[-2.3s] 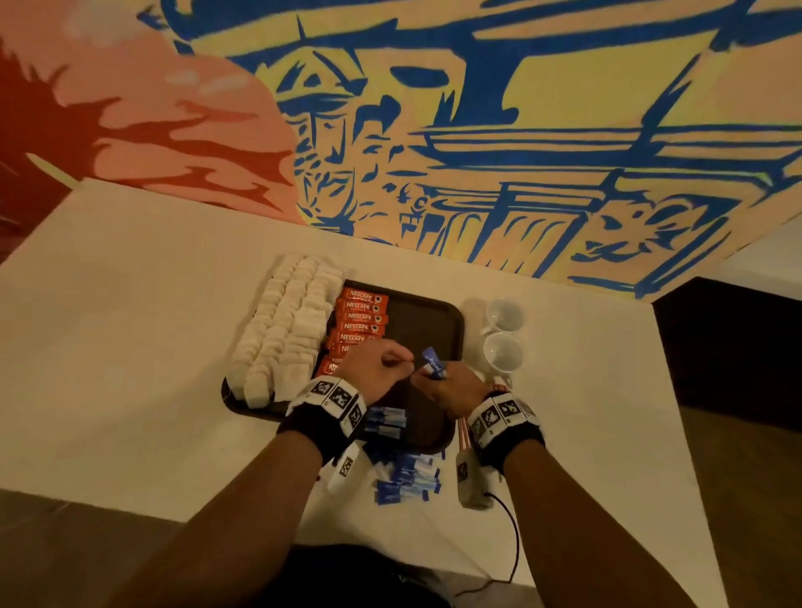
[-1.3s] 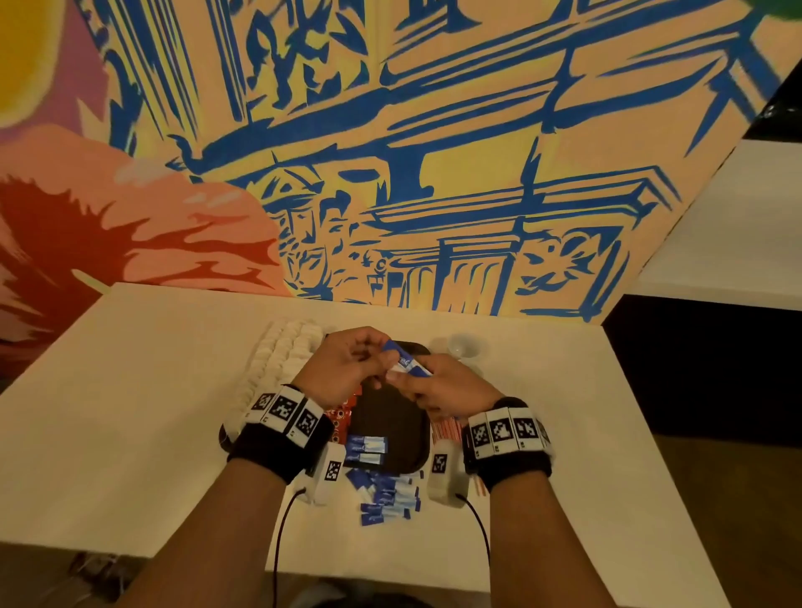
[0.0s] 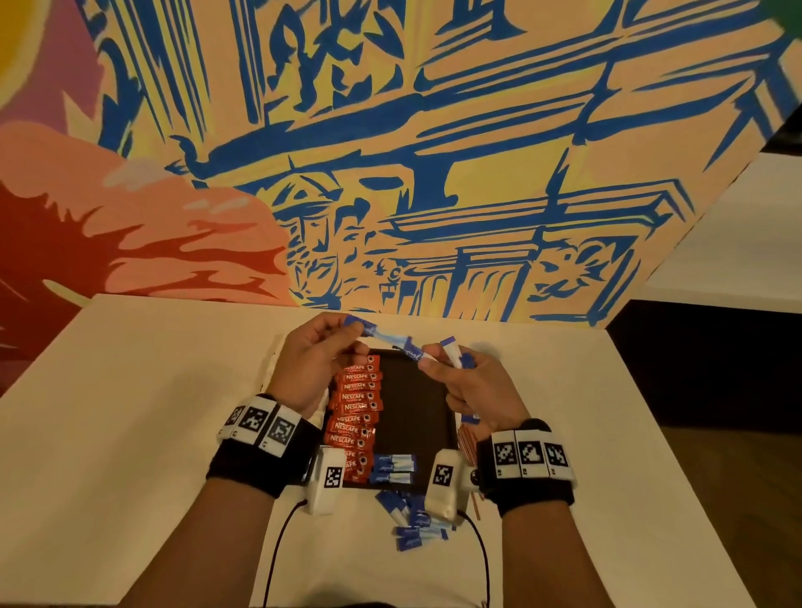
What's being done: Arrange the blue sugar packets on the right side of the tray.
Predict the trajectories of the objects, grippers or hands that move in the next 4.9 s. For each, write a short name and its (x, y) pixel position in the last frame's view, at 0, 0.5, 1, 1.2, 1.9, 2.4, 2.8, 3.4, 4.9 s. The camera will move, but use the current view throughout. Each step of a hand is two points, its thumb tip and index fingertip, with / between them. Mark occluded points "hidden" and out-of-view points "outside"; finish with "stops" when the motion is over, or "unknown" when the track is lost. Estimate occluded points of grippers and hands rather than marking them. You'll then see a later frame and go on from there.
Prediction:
small bunch of blue sugar packets: (455, 355) (479, 358) (487, 379) (475, 382) (455, 399) (425, 431) (426, 430) (426, 441) (446, 372)
blue sugar packet: (409, 349) (435, 357) (447, 390) (442, 397) (417, 413) (396, 450) stops
blue sugar packet: (373, 331) (412, 347) (451, 377) (435, 386) (391, 390) (389, 413) (401, 429) (402, 439) (396, 443)
left hand: (360, 329)/(361, 329) (387, 336)/(401, 327) (437, 376)/(435, 362) (428, 384)/(427, 371) (370, 397)/(373, 396) (372, 419)/(378, 416) (384, 430)/(392, 427) (385, 434)/(396, 430) (442, 367)/(451, 361)
right hand: (428, 359)/(425, 355) (460, 363)/(452, 366) (462, 382)/(457, 386) (456, 382)/(449, 395) (435, 401)/(447, 414) (404, 443)/(410, 445) (407, 445)/(417, 442) (408, 455)/(419, 453) (421, 392)/(419, 368)

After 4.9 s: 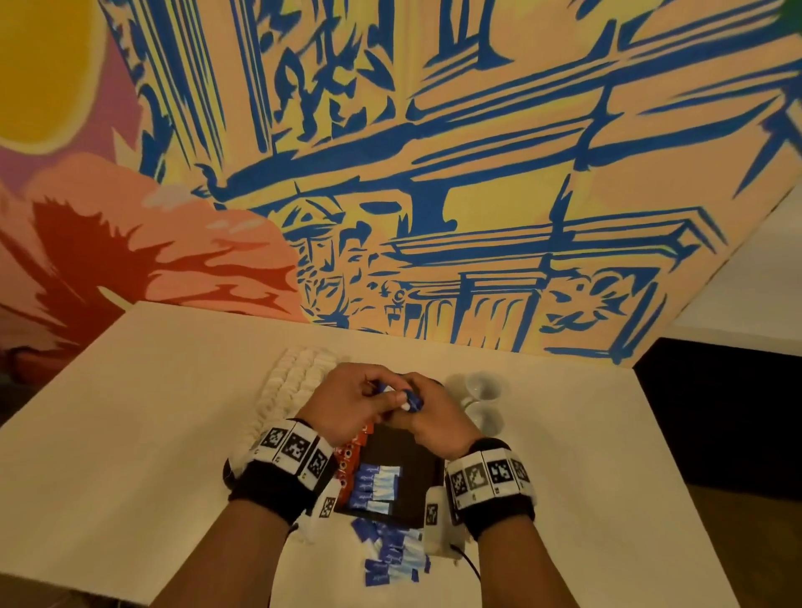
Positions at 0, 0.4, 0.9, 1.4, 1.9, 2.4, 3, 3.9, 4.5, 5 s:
small bunch of blue sugar packets: (409, 399) (391, 401) (369, 404) (345, 414) (329, 430) (411, 406) hidden hidden (367, 421) (359, 407)
blue sugar packet: hidden (349, 355) (319, 352) (309, 357) (288, 454) (360, 405) (383, 445) (381, 458) stops
left hand: (402, 393)/(410, 387) (341, 356)/(341, 353) (290, 343)/(288, 332) (293, 389)/(294, 389) (313, 403)/(327, 391) (343, 398)/(348, 390) (358, 440)/(371, 437) (365, 446)/(370, 440) (342, 397)/(348, 393) (314, 399)/(314, 402)
right hand: (383, 417)/(386, 392) (360, 357)/(359, 369) (349, 366)/(337, 356) (319, 357)/(319, 376) (301, 434)/(303, 446) (381, 399)/(383, 411) (400, 446)/(399, 444) (411, 447)/(409, 442) (360, 405)/(360, 400) (332, 401)/(331, 404)

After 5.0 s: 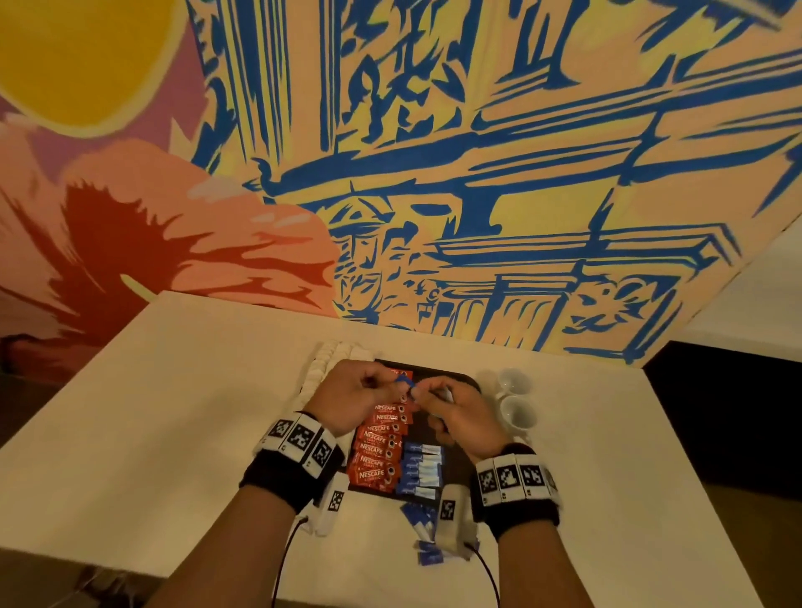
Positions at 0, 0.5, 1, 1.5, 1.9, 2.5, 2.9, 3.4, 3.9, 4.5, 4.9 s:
blue sugar packet: (407, 385) (403, 382) (422, 406) (440, 421) (432, 437) stops
blue sugar packet: hidden (490, 394) (475, 416) (479, 425) (465, 431) (447, 411) (430, 392) (436, 399) (404, 434) (435, 405) (435, 409)
left hand: (402, 387)/(403, 389) (373, 370)/(376, 379) (401, 395)/(401, 402) (397, 428)/(399, 426) (417, 458)/(418, 458) (420, 421)/(420, 417) (426, 383)/(427, 374) (412, 412)/(423, 405) (422, 395)/(426, 387) (413, 400)/(423, 395) (418, 411)/(423, 406)
right hand: (416, 389)/(414, 392) (460, 377)/(453, 384) (442, 411)/(439, 412) (460, 427)/(456, 423) (448, 439)/(446, 440) (449, 400)/(441, 407) (428, 405)/(427, 367) (440, 394)/(439, 377) (403, 416)/(418, 363) (451, 406)/(444, 400) (449, 409)/(447, 402)

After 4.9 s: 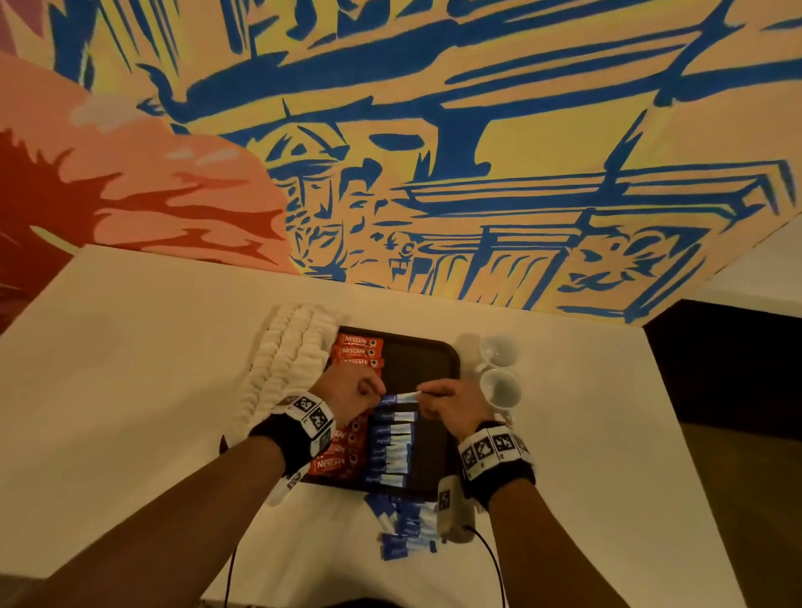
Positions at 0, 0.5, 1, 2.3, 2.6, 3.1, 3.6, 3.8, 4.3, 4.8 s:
left hand: (380, 402)/(385, 396) (379, 396)/(387, 397) (383, 403)/(383, 399) (376, 530)/(385, 487) (388, 535)/(395, 490) (394, 540)/(399, 498) (369, 543)/(381, 515) (366, 542)/(374, 517) (361, 536)/(361, 521) (360, 530)/(358, 526)
right hand: (417, 397)/(415, 390) (415, 401)/(415, 398) (417, 404)/(415, 401) (426, 568)/(450, 490) (425, 542)/(440, 486) (420, 543)/(428, 497) (402, 568)/(407, 501) (407, 560)/(407, 506) (422, 548)/(417, 510) (425, 540)/(420, 511)

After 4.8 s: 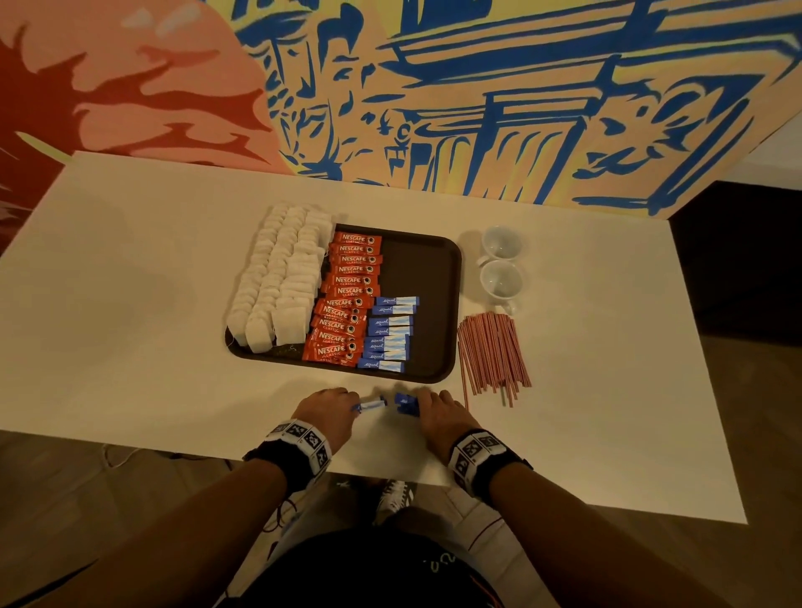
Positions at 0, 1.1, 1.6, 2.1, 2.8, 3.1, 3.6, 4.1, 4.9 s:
pile of blue sugar packets: (407, 404) (430, 251) (425, 243) (392, 243) (444, 244) (469, 251) (473, 267) (459, 274) (452, 258)
blue sugar packet: (370, 405) (398, 244) (365, 244) (324, 260) (371, 263) (405, 266) (388, 280) (405, 287) (401, 290)
left hand: (359, 406)/(357, 404) (391, 272)/(398, 280) (344, 254)/(344, 252) (307, 264)/(323, 253) (366, 271)/(376, 247) (385, 273)/(393, 256) (375, 287)/(377, 281) (389, 287)/(392, 281) (404, 241)/(411, 235)
right hand: (420, 415)/(417, 392) (399, 247)/(403, 272) (397, 244)/(394, 256) (349, 249)/(365, 260) (399, 247)/(412, 266) (442, 239)/(437, 266) (455, 258)/(445, 278) (443, 265)/(436, 282) (433, 256)/(421, 263)

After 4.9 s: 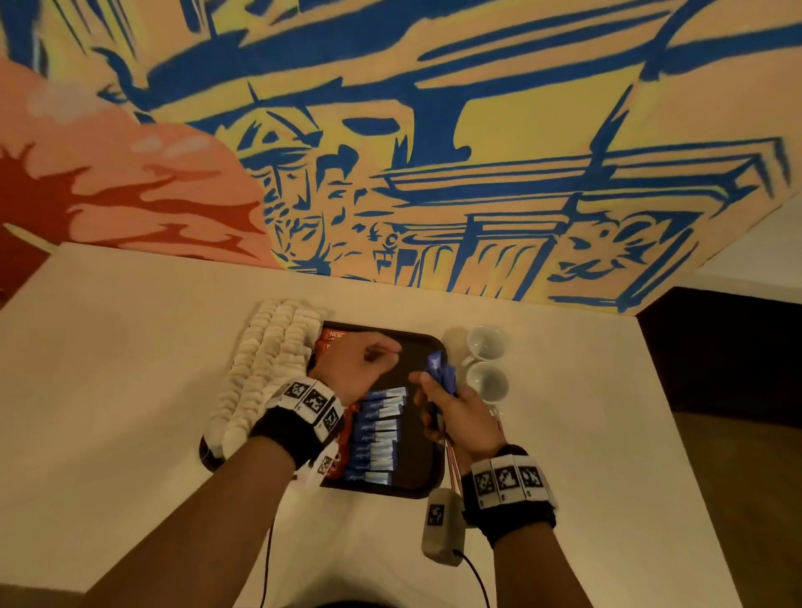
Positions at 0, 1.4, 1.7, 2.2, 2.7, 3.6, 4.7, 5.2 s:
pile of blue sugar packets: (441, 374) (498, 375) (484, 372) (470, 369) (462, 382) (456, 389) (485, 382) (489, 373)
blue sugar packet: hidden (418, 372) (418, 377) (415, 369) (384, 372) (390, 388) stops
left hand: (394, 356)/(401, 350) (377, 360)/(384, 363) (392, 375)/(402, 358) (403, 371)/(408, 357) (374, 375)/(377, 370) (389, 368)/(393, 352) (417, 400)/(422, 395) (420, 417)/(421, 388)
right hand: (423, 376)/(411, 379) (477, 356)/(459, 375) (445, 374)/(457, 384) (442, 362)/(451, 387) (446, 374)/(434, 384) (444, 385)/(434, 395) (456, 381)/(445, 388) (450, 377)/(455, 367)

